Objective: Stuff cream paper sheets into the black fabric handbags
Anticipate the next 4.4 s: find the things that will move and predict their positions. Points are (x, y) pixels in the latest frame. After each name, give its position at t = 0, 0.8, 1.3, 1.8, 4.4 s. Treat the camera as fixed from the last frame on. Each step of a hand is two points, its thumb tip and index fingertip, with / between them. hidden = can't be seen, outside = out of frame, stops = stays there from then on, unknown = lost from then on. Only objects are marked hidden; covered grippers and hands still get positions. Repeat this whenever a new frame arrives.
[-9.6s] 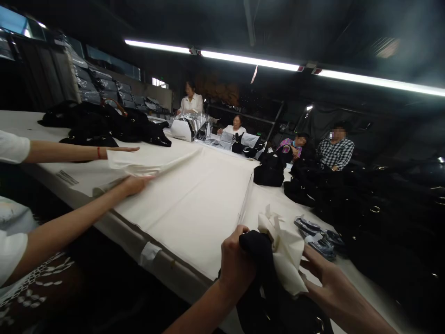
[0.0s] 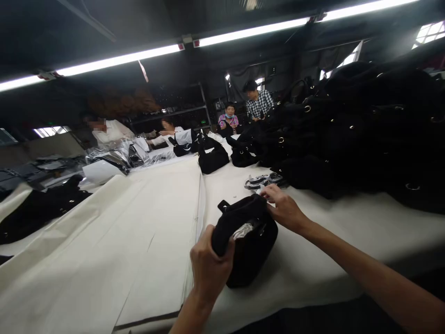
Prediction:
black fabric handbag: (247, 241) (237, 244) (238, 248) (244, 254) (213, 266)
crumpled cream paper sheet: (243, 231) (238, 232) (236, 233) hidden (201, 242)
left hand: (227, 235)/(220, 244) (227, 219)/(217, 205) (223, 218)/(219, 208) (220, 236)/(204, 203) unknown
right hand: (262, 204)/(259, 199) (250, 218)/(261, 231) (249, 218)/(247, 220) (245, 218)/(233, 214) (204, 218)/(193, 218)

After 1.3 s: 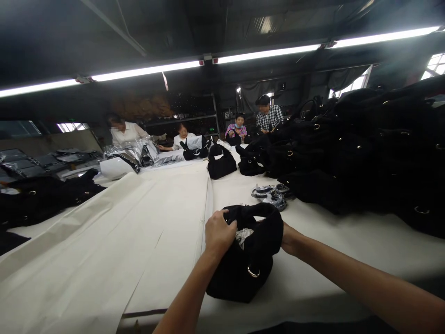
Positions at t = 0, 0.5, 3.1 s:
black fabric handbag: (245, 252) (251, 257) (223, 264)
crumpled cream paper sheet: (243, 237) hidden (213, 240)
left hand: (232, 221)/(229, 212) (229, 237)/(216, 205) unknown
right hand: (258, 224)/(255, 225) (255, 221)/(244, 217) (217, 217)/(207, 217)

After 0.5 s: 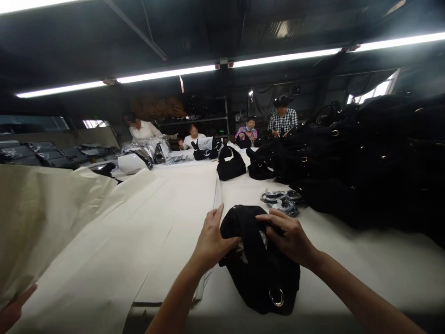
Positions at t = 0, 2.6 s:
black fabric handbag: (261, 262) (232, 265)
right hand: (267, 226)/(255, 220) (229, 218)/(218, 217)

